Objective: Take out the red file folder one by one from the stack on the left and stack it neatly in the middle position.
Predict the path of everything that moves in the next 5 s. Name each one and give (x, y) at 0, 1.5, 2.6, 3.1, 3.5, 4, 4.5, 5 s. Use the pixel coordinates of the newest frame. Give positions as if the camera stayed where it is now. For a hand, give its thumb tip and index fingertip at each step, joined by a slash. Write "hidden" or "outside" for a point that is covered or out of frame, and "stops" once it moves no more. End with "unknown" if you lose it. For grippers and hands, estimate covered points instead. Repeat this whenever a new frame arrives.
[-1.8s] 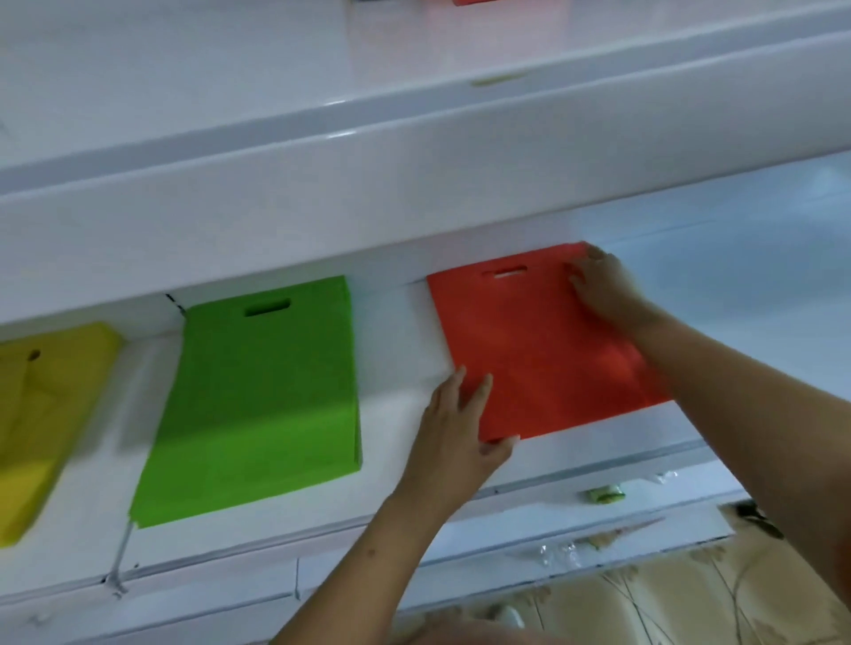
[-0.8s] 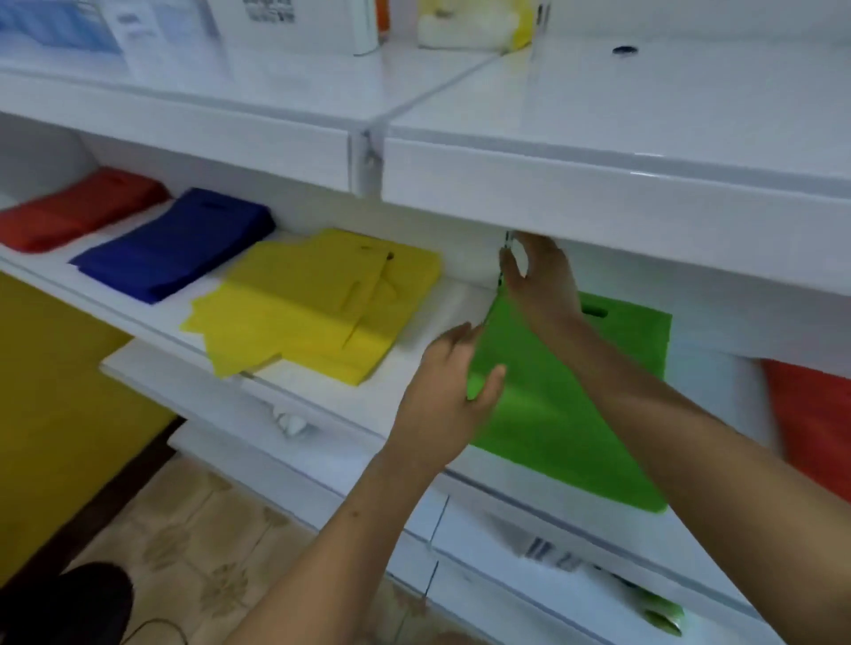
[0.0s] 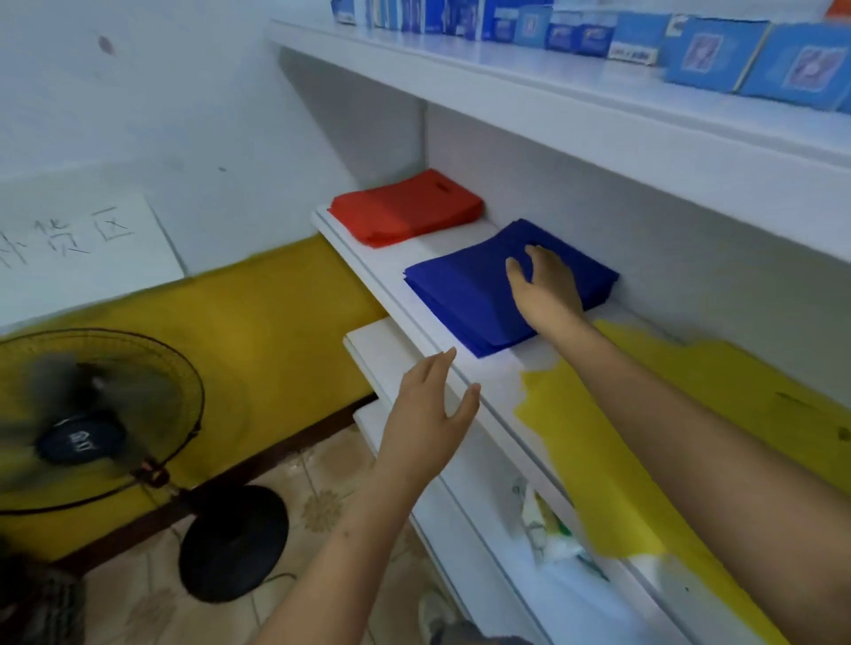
red flat bag with cut-out handle: (406, 206) (396, 208) (539, 324) outside hidden hidden hidden hidden
left hand: (477, 381)/(452, 340) (355, 210)/(359, 205) (465, 312)/(487, 296) outside unknown
right hand: (510, 257)/(529, 244) (428, 216)/(442, 212) (652, 373)/(655, 362) unknown

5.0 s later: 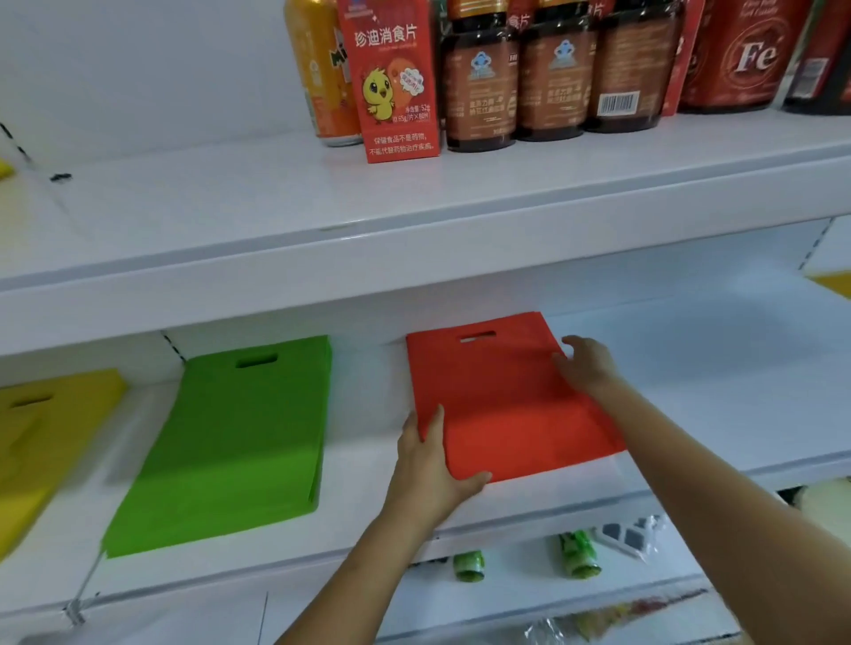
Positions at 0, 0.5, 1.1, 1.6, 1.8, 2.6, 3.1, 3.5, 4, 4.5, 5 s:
red flat bag with cut-out handle: (505, 395) (488, 370) stops
left hand: (492, 469)/(435, 397) (511, 473)/(452, 393) (214, 485)/(178, 444) outside outside outside outside outside outside outside outside
right hand: (555, 355)/(563, 341) (541, 364)/(554, 359) (251, 382)/(269, 352) outside outside outside outside outside outside outside outside

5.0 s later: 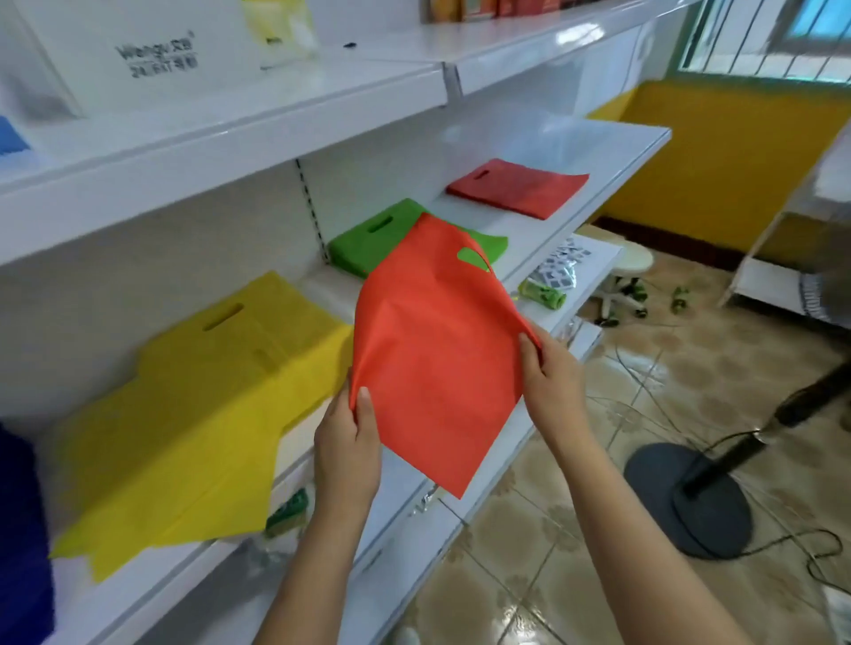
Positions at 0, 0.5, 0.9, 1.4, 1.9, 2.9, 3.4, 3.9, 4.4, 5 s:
red flat bag with cut-out handle: (439, 356) (542, 233) (558, 195) (524, 189) (533, 186) (514, 185) stops
left hand: (366, 384)/(369, 368) (490, 243)/(492, 254) (513, 198)/(514, 210) (509, 195)/(501, 202) (555, 192)/(534, 188) (562, 196)/(520, 185) (550, 271)/(505, 271) (461, 534)/(395, 590) outside unknown
right hand: (523, 332)/(510, 311) (611, 220)/(600, 205) (615, 179)/(603, 173) (549, 158)/(544, 157) (517, 166)/(509, 161) (499, 171)/(495, 158) (464, 227)/(441, 211) (298, 503)/(238, 471) outside outside

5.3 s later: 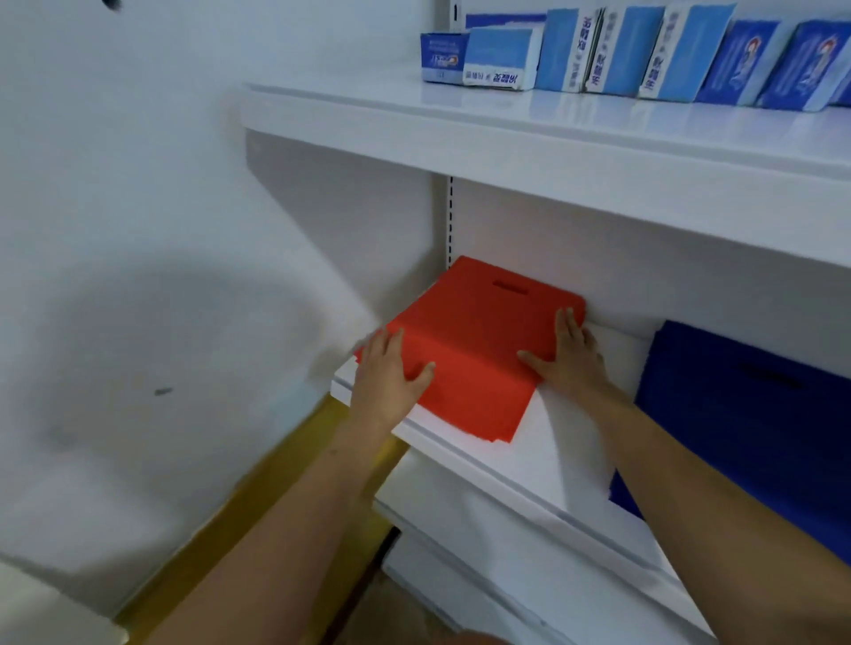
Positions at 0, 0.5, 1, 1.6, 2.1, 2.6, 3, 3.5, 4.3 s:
red flat bag with cut-out handle: (475, 343) (469, 347) (524, 338) outside hidden hidden hidden hidden hidden
left hand: (432, 360)/(396, 327) (422, 360)/(413, 340) (463, 346)/(458, 321) outside unknown
right hand: (517, 354)/(562, 311) (526, 343)/(530, 327) (615, 336)/(607, 323) outside unknown

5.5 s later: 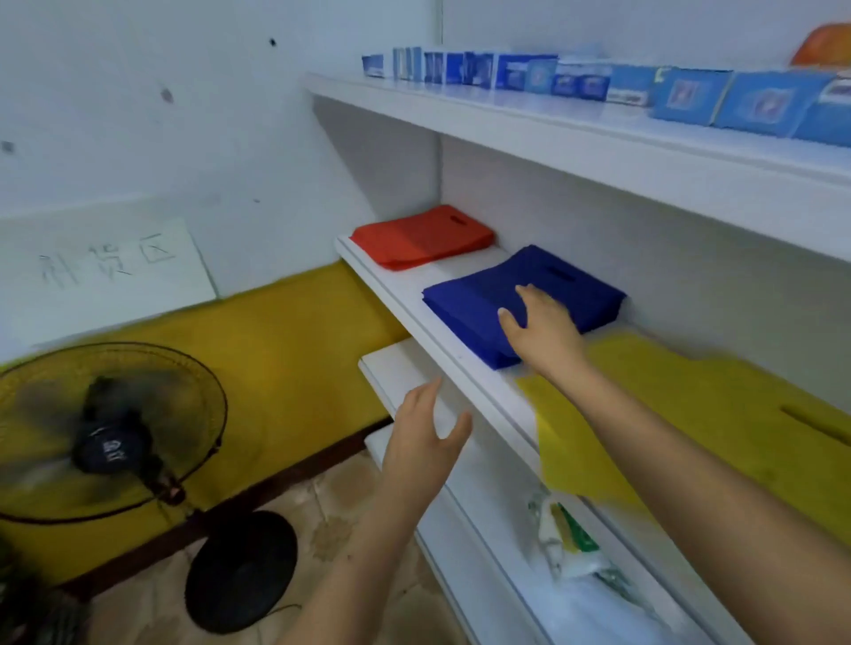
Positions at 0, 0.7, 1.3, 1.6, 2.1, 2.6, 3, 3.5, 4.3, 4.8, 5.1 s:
red flat bag with cut-out handle: (423, 235) (423, 235) (414, 241) (411, 238) (454, 233) (643, 406) outside hidden hidden hidden hidden
left hand: (470, 409)/(442, 370) (367, 250)/(357, 243) (377, 236)/(376, 227) (373, 232)/(380, 227) (410, 231)/(421, 224) (551, 368)/(576, 372) outside unknown
right hand: (502, 310)/(522, 287) (425, 236)/(453, 219) (442, 242)/(463, 239) (443, 236)/(451, 238) (489, 232)/(502, 228) (738, 464)/(760, 451) outside unknown

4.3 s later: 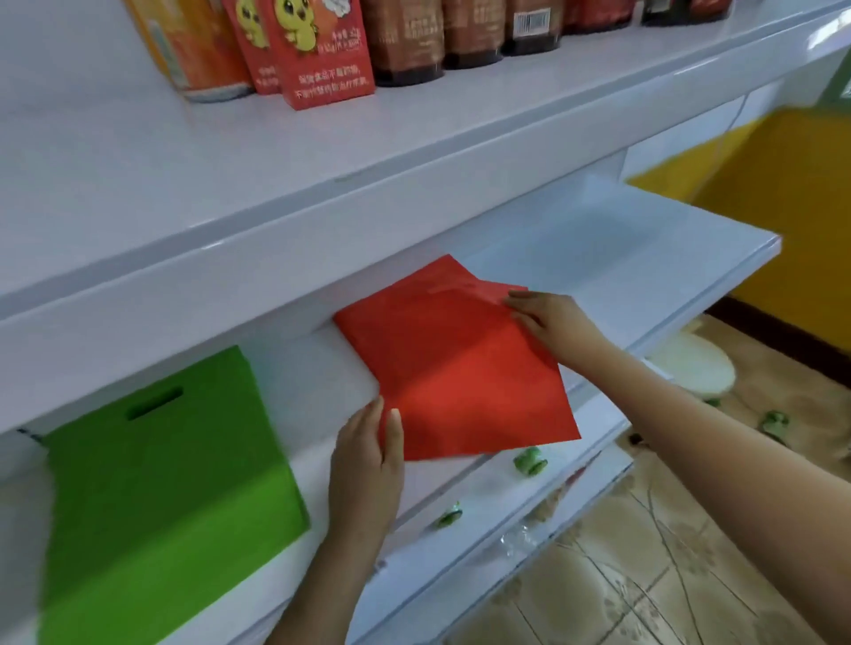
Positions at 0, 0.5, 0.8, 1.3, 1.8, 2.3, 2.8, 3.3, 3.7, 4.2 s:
red flat bag with cut-out handle: (465, 372) (457, 337) (457, 336) (460, 332) (460, 332) hidden hidden hidden hidden hidden
left hand: (397, 410)/(383, 395) (464, 402)/(408, 366) (478, 394)/(410, 363) (452, 383)/(391, 366) (288, 587)/(199, 571) unknown
right hand: (516, 315)/(507, 304) (495, 297)/(474, 284) (463, 290)/(459, 268) (432, 284)/(428, 258) (189, 435)/(175, 390) outside unknown

